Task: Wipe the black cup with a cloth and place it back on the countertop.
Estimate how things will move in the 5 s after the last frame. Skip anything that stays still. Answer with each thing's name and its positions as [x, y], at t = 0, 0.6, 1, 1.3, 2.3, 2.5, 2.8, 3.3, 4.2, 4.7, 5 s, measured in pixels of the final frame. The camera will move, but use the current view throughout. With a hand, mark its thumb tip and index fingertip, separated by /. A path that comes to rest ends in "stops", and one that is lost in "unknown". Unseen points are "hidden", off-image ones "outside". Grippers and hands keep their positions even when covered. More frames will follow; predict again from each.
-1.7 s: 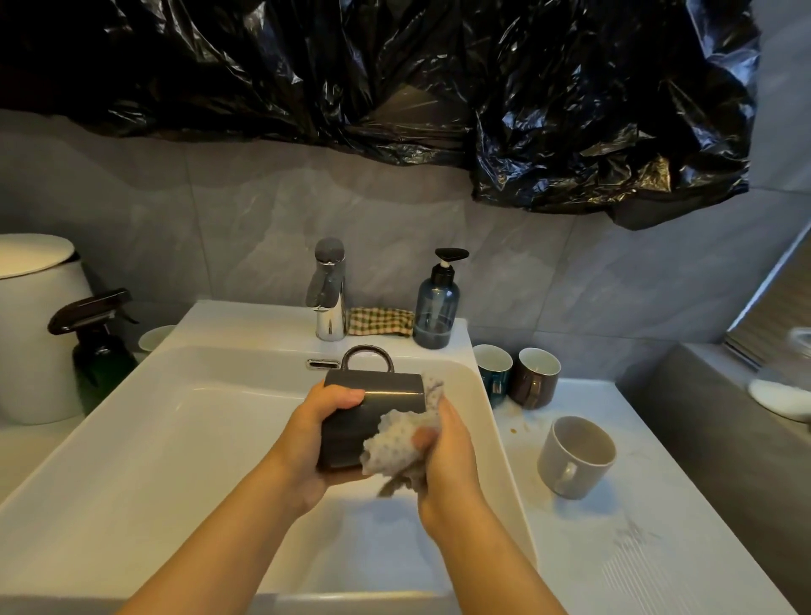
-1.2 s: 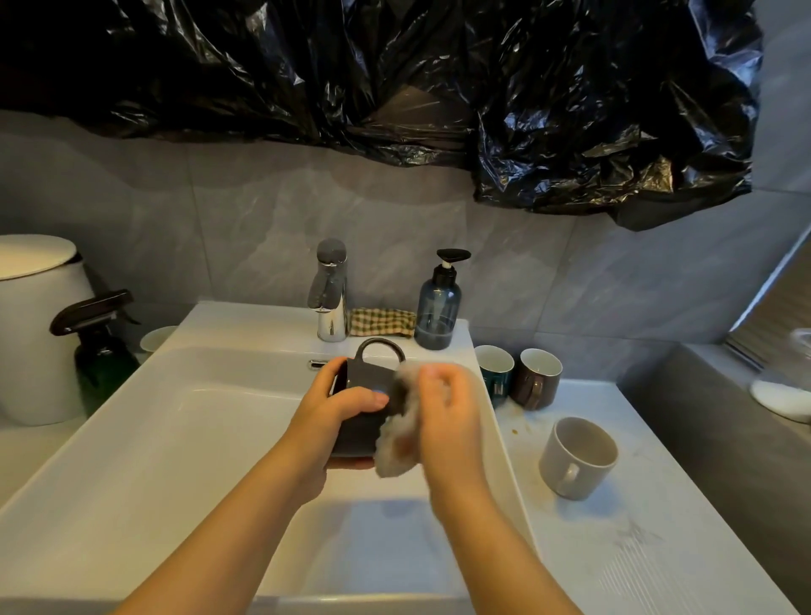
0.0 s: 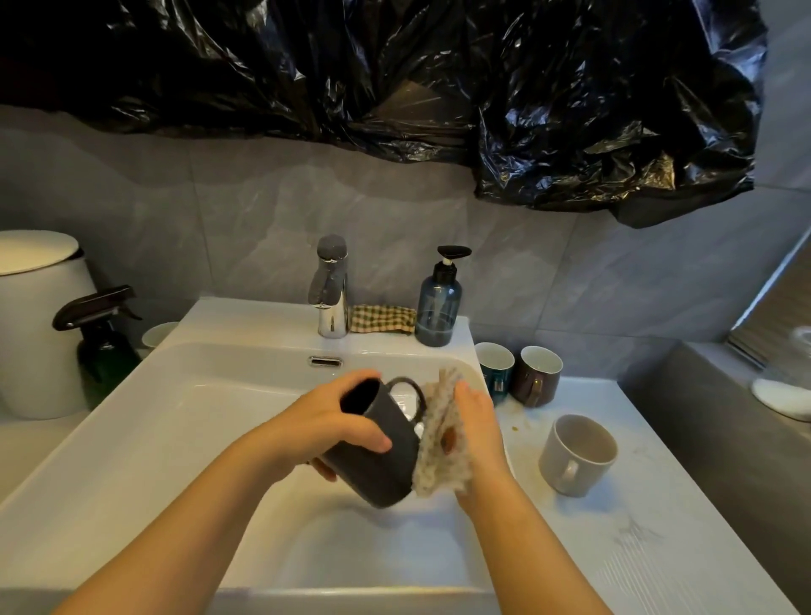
black cup: [374, 444] [374, 427] [386, 408] [362, 419] [352, 457] [355, 454] [357, 451] [356, 451] [376, 454] [375, 461] [361, 450]
grey patterned cloth: [441, 437] [411, 431] [412, 435] [445, 430] [393, 449] [397, 452] [384, 458] [389, 465] [394, 465] [385, 514] [391, 472]
left hand: [392, 438]/[395, 375] [388, 410]/[356, 371] [361, 411]/[388, 419] [338, 412]/[358, 417] [348, 418]/[365, 446] [341, 415]/[360, 434] [341, 410]/[360, 420] [337, 418]/[347, 405] [338, 398]/[376, 411] [353, 412]/[370, 407] [337, 400]/[356, 393]
right hand: [447, 382]/[430, 399] [455, 366]/[448, 374] [457, 389]/[437, 393] [472, 389]/[456, 385] [339, 495]/[333, 442] [333, 502]/[329, 467] [334, 454]/[335, 436] [341, 434]/[338, 436] [355, 492]/[364, 483] [361, 511]/[355, 468] [354, 429]/[343, 417]

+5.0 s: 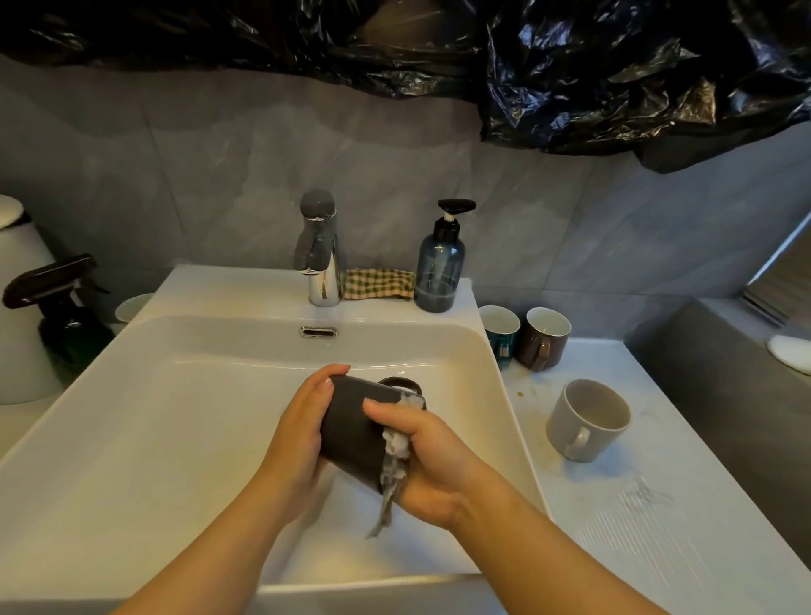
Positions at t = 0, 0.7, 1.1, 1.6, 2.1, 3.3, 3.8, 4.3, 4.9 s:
black cup: [361, 431] [376, 430] [368, 435] [375, 445] [382, 439] [379, 392] [395, 408] [382, 357] [530, 395]
grey patterned cloth: [395, 457] [408, 451] [406, 464] [418, 466] [428, 466] [427, 385] [428, 389] [403, 420] [558, 430]
left hand: [332, 376]/[353, 368] [349, 389]/[365, 372] [336, 380]/[358, 369] [364, 390]/[369, 381] [366, 417]/[371, 380] [355, 374]/[369, 391] [348, 363]/[352, 388] [340, 342]/[355, 378] [485, 351]/[496, 385]
right hand: [352, 411]/[340, 397] [359, 429]/[354, 410] [364, 429]/[338, 405] [378, 399]/[354, 409] [397, 383]/[372, 403] [393, 392]/[387, 373] [441, 334]/[418, 343] [390, 403]/[376, 390] [580, 367]/[554, 376]

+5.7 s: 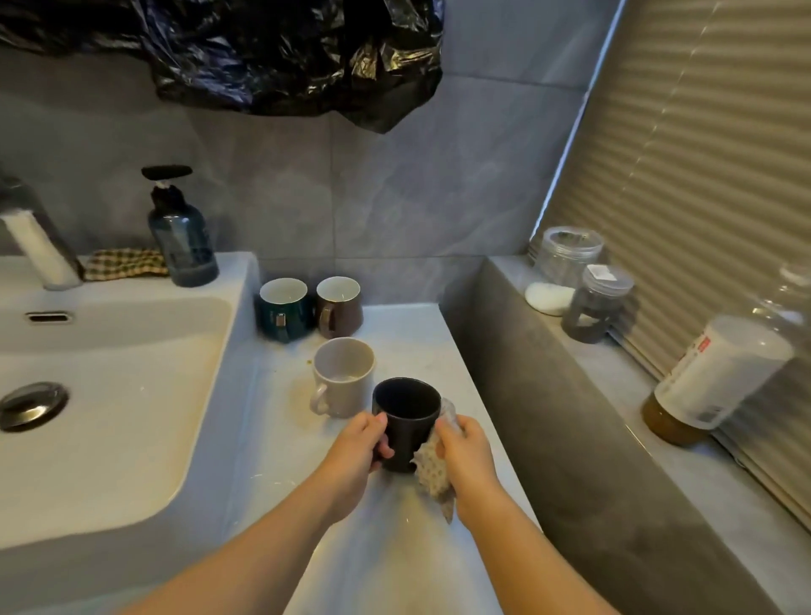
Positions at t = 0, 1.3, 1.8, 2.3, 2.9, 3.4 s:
black cup: [407, 421] [389, 413] [389, 413] [398, 399] [428, 339] [431, 295]
grey patterned cloth: [435, 465] [306, 530] [276, 599] [276, 599] hidden hidden
beige mug: [342, 377] [342, 377] [342, 377] [344, 375] [376, 336] [386, 298]
left hand: [379, 414]/[385, 436] [272, 466]/[280, 461] [294, 477]/[306, 482] [321, 385]/[330, 398] [360, 345]/[370, 358] [383, 311]/[391, 322]
right hand: [445, 408]/[435, 416] [326, 502]/[320, 495] [360, 474]/[351, 480] [380, 422]/[368, 429] [434, 359]/[423, 369] [437, 318]/[429, 322]

